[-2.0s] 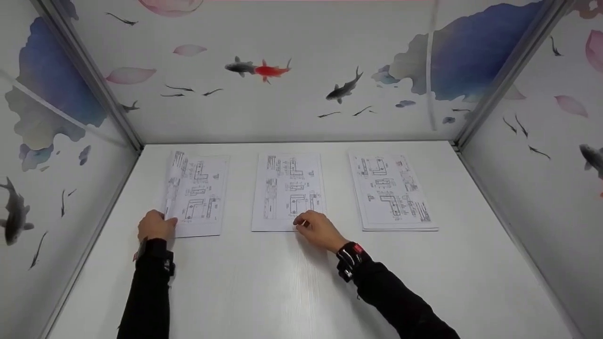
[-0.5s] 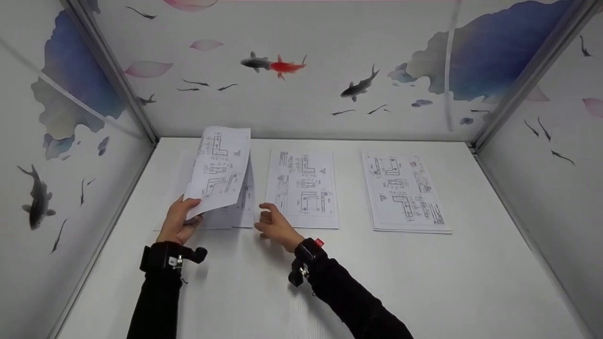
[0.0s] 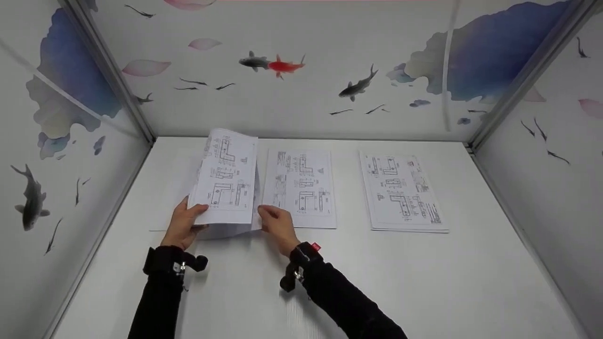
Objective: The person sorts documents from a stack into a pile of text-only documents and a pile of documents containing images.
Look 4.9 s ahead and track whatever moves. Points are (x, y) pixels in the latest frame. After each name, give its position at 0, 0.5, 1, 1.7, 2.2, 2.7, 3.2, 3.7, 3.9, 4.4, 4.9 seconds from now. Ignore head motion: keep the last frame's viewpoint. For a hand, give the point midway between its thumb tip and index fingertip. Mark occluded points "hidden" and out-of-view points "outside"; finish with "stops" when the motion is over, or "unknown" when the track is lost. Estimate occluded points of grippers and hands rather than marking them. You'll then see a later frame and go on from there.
technical drawing sheet: (226, 179) (250, 179) (272, 164) (279, 187) (286, 190) (292, 200) (297, 195) (307, 187) (306, 183) (296, 172) (299, 179)
left hand: (214, 200) (237, 200) (246, 193) (259, 188) (268, 190) (268, 185) (272, 186) (278, 209) (273, 204) (268, 194) (271, 198)
right hand: (263, 210) (273, 203) (293, 190) (310, 195) (315, 186) (325, 187) (320, 184) (335, 176) (335, 175) (330, 193) (336, 200)

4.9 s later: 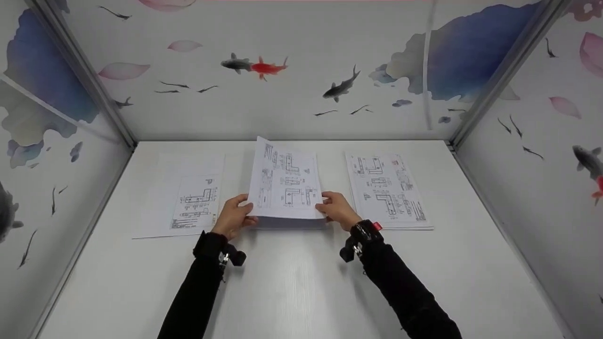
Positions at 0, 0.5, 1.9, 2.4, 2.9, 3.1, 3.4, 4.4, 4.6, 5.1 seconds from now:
left hand: (258, 201) (258, 208) (256, 219) (247, 213) (219, 215) (216, 216) (220, 213) (211, 217) (210, 211) (221, 206)
right hand: (323, 201) (324, 205) (324, 206) (325, 205) (323, 201) (322, 201) (319, 200) (310, 205) (299, 210) (264, 231)

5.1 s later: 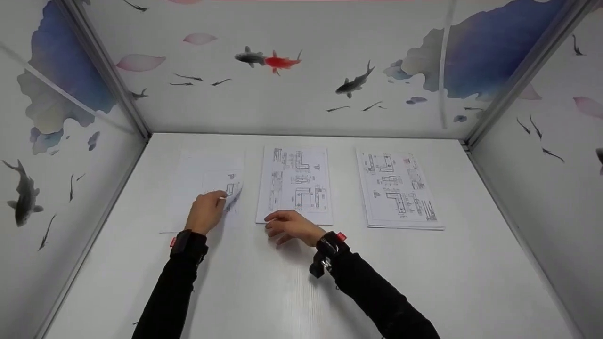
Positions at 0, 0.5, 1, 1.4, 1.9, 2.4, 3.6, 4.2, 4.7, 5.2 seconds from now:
sheet with small corner drawing: (203, 187) (201, 187) (201, 187) (201, 187) (201, 187) (201, 187) (207, 193) (208, 193) (214, 193) (218, 159)
left hand: (231, 199) (238, 222) (235, 224) (236, 219) (242, 222) (238, 222) (205, 205) (197, 214) (200, 207) (202, 178)
right hand: (272, 224) (276, 224) (276, 225) (277, 225) (277, 225) (273, 226) (248, 219) (245, 222) (247, 224) (255, 218)

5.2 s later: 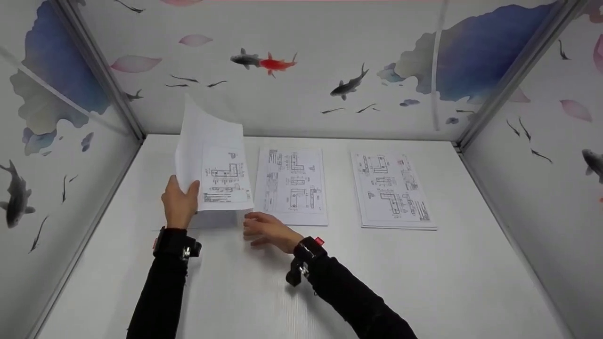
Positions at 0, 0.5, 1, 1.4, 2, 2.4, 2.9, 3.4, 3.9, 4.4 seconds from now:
sheet with small corner drawing: (213, 160) (252, 157) (269, 155) (286, 155) (328, 152) (353, 149) (378, 157) (392, 170) (393, 178) (391, 186)
left hand: (197, 179) (233, 174) (251, 188) (262, 200) (263, 208) (261, 206) (264, 205) (258, 206) (255, 205) (250, 201)
right hand: (251, 219) (282, 190) (304, 181) (328, 180) (365, 178) (388, 179) (412, 185) (431, 192) (434, 198) (432, 199)

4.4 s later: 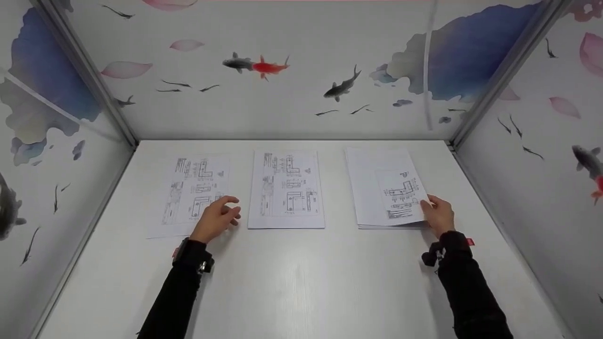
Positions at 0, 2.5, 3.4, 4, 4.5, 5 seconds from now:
technical drawing sheet: (192, 194) (192, 194) (192, 194) (194, 194) (197, 176) (223, 164)
left hand: (246, 206) (176, 218) (179, 223) (178, 218) (176, 203) (202, 195)
right hand: (427, 198) (417, 194) (343, 196) (321, 206) (309, 209) (304, 205)

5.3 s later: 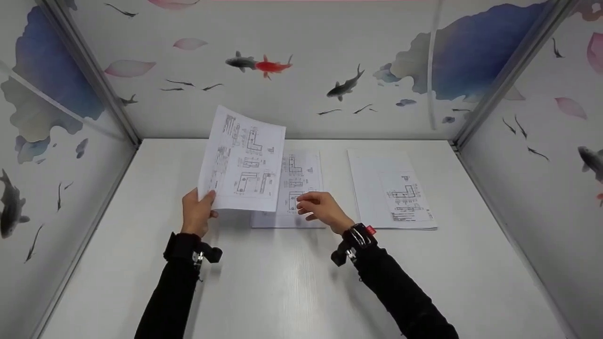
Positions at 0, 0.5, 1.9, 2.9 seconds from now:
technical drawing sheet: (242, 162) (267, 160) (287, 187) (287, 188)
left hand: (220, 190) (243, 189) (259, 205) (258, 208)
right hand: (304, 203) (302, 189) (322, 201) (325, 207)

